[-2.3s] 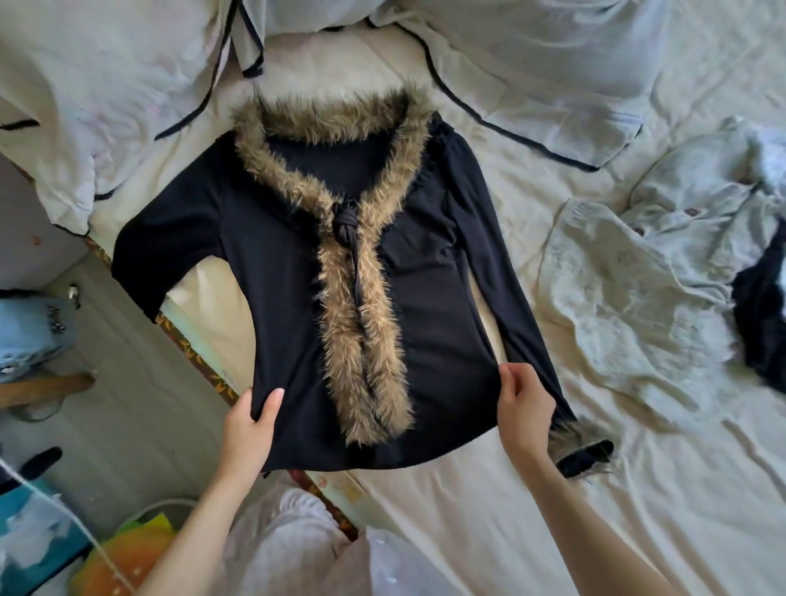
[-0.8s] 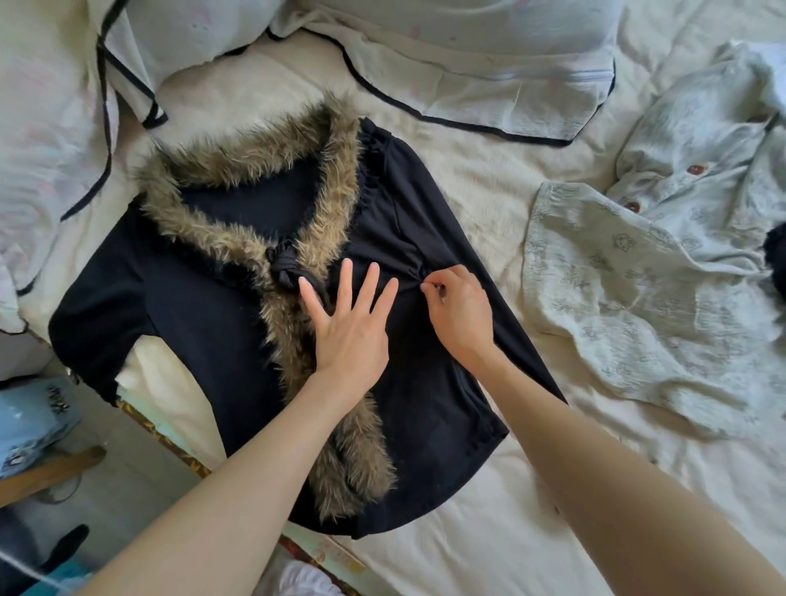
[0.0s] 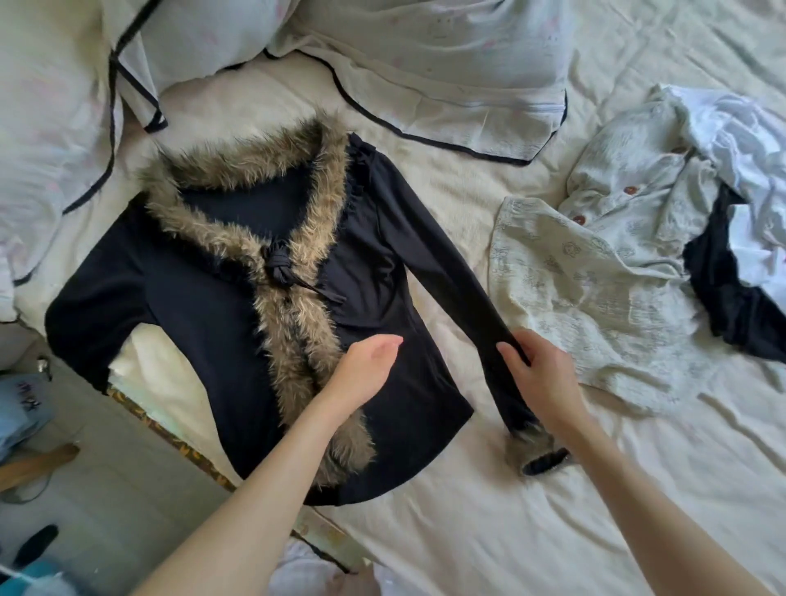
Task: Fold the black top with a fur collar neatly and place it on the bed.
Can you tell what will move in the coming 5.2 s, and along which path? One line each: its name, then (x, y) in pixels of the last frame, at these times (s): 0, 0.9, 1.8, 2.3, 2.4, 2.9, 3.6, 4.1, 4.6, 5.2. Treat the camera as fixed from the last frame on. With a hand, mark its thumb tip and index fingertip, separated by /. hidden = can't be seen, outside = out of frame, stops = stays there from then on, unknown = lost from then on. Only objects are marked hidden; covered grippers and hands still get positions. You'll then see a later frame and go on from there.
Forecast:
black top with fur collar: (295, 307) (292, 318) (286, 308) (293, 308) (292, 304) (300, 303) (287, 315) (289, 315) (280, 318) (301, 321)
left hand: (395, 341)/(403, 332) (294, 275)/(273, 255) (289, 228)/(290, 225) (368, 158)/(360, 165) (351, 143)/(353, 159) (327, 214)/(327, 194) (325, 401)/(322, 394) (248, 435)/(248, 424) (224, 440)/(216, 428) (289, 284)/(292, 263)
right hand: (502, 343)/(502, 353) (383, 304)/(385, 305) (387, 240)/(385, 247) (388, 245)/(386, 246) (388, 245)/(387, 244) (377, 293)/(378, 288) (349, 435)/(318, 438) (336, 439)/(324, 435) (341, 382)/(333, 376) (380, 255)/(375, 260)

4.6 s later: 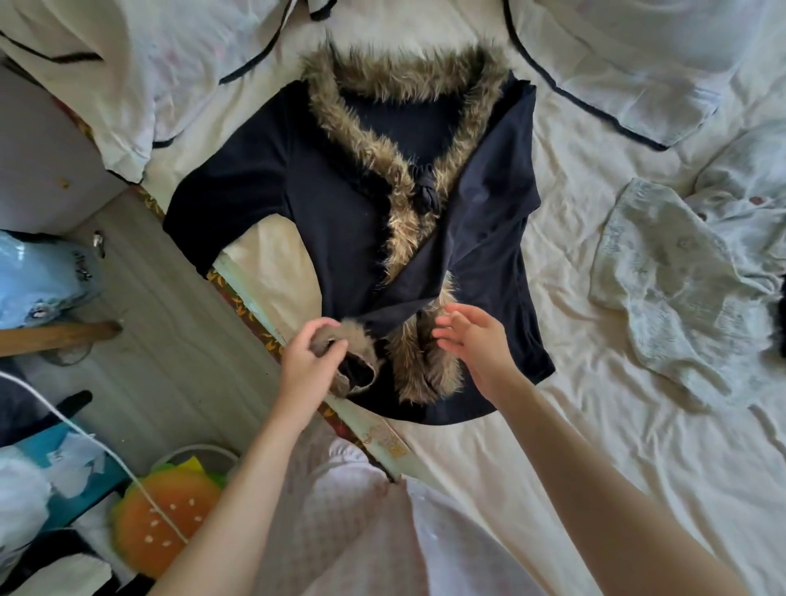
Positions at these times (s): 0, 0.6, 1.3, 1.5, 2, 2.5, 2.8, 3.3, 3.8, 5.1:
left hand: (339, 340)/(338, 326) (437, 208)/(439, 189) (544, 90)/(540, 90) (534, 110)/(527, 96) (436, 180)/(449, 170) (358, 281)/(348, 284) (362, 278)/(363, 286) (363, 335)/(364, 324) (416, 249)/(408, 241) (368, 272)/(368, 252)
right hand: (453, 313)/(442, 308) (511, 204)/(497, 208) (548, 183)/(544, 179) (553, 185)/(543, 180) (464, 251)/(468, 262) (424, 276)/(428, 288) (436, 274)/(421, 279) (425, 322)/(425, 327) (497, 225)/(490, 235) (498, 245)/(509, 242)

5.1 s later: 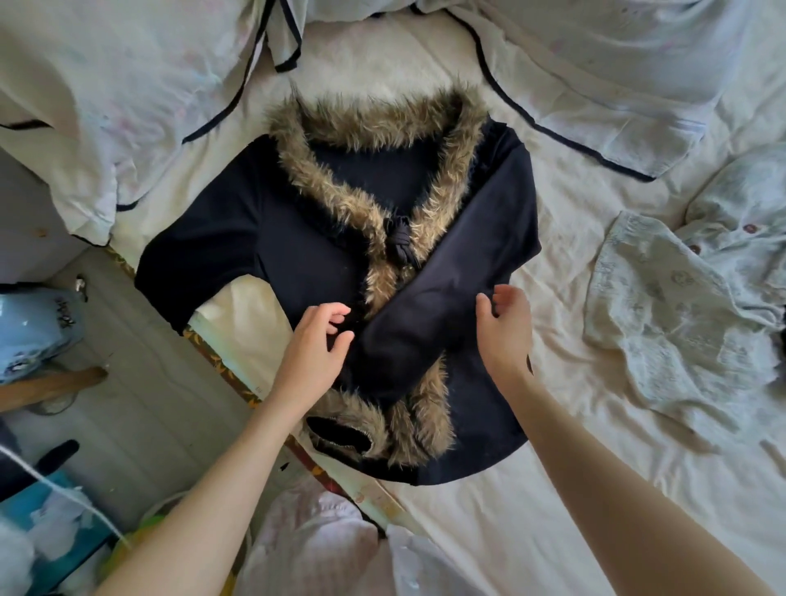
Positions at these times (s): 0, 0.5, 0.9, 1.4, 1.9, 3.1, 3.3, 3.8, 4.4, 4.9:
black top with fur collar: (393, 289) (407, 296) (413, 290) (410, 289) (407, 290) (389, 289) (388, 299) (393, 293) (404, 300) (404, 295)
left hand: (348, 329)/(347, 307) (168, 228)/(162, 218) (173, 303)/(176, 301) (149, 310)/(144, 285) (119, 298)/(125, 296) (275, 360)/(266, 334) (291, 356)/(282, 338) (428, 396)/(433, 354) (430, 397)/(454, 355) (381, 368)/(395, 348)
right hand: (484, 293)/(496, 287) (295, 294)/(294, 244) (304, 295)/(300, 247) (302, 294)/(298, 247) (301, 293)/(296, 245) (430, 387)/(448, 351) (448, 391)/(455, 364) (507, 378)/(519, 374) (502, 379)/(505, 370) (509, 360)/(527, 336)

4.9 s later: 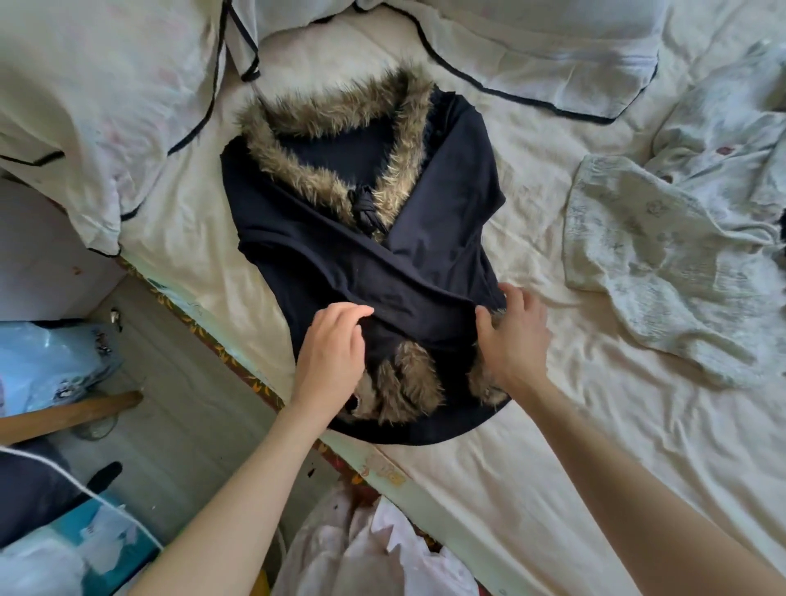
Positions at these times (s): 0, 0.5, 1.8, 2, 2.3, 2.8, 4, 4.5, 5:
black top with fur collar: (375, 258) (353, 255) (363, 259) (372, 263) (375, 262) (376, 268) (401, 386) (381, 294) (380, 287)
left hand: (354, 322)/(367, 304) (261, 259)/(264, 244) (251, 266)/(249, 270) (299, 330)/(292, 328) (310, 371)/(313, 379) (308, 379)/(297, 374) (299, 423)/(307, 412) (248, 279)/(266, 289) (246, 256)/(254, 273)
right hand: (482, 306)/(501, 283) (252, 161)/(255, 157) (419, 279)/(438, 260) (448, 306)/(476, 283) (475, 329)/(518, 310) (486, 333)/(492, 333) (530, 389)/(507, 385) (486, 212)/(488, 246) (487, 212)/(482, 213)

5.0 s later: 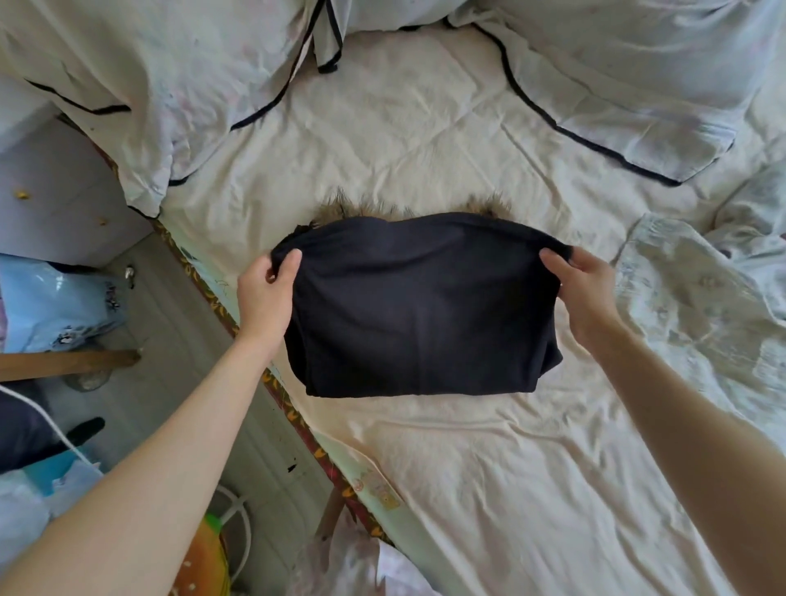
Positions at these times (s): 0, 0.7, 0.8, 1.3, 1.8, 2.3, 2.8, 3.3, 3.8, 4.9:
black top with fur collar: (420, 307) (416, 303) (416, 304) (417, 304) (497, 494) outside hidden hidden hidden outside
left hand: (294, 249)/(298, 268) (303, 272)/(290, 265) (309, 277)/(302, 269) (292, 278)/(285, 279) (239, 365)/(224, 318) outside outside unknown
right hand: (543, 253)/(538, 254) (522, 265)/(531, 276) (518, 270)/(517, 281) (556, 279)/(564, 278) outside unknown

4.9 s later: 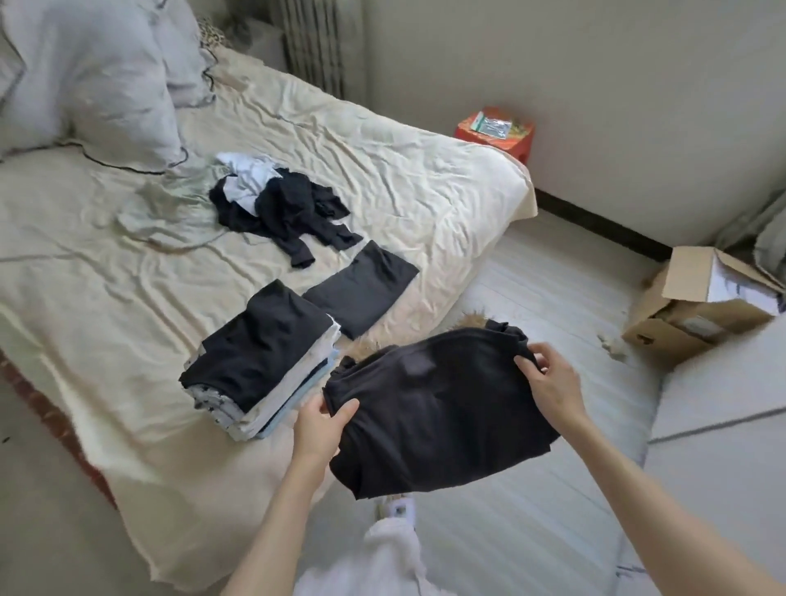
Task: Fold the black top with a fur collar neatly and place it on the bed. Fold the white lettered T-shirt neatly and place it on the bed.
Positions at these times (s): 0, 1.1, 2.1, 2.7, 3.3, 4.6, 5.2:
black top with fur collar: (440, 408) (366, 270) (359, 293) stops
left hand: (356, 400)/(344, 391) (322, 259)/(313, 269) (363, 282)/(335, 269) (231, 290)/(186, 288) outside outside outside
right hand: (517, 355)/(517, 352) (384, 212)/(383, 214) (368, 265)/(351, 246) (249, 249)/(212, 224) outside outside outside

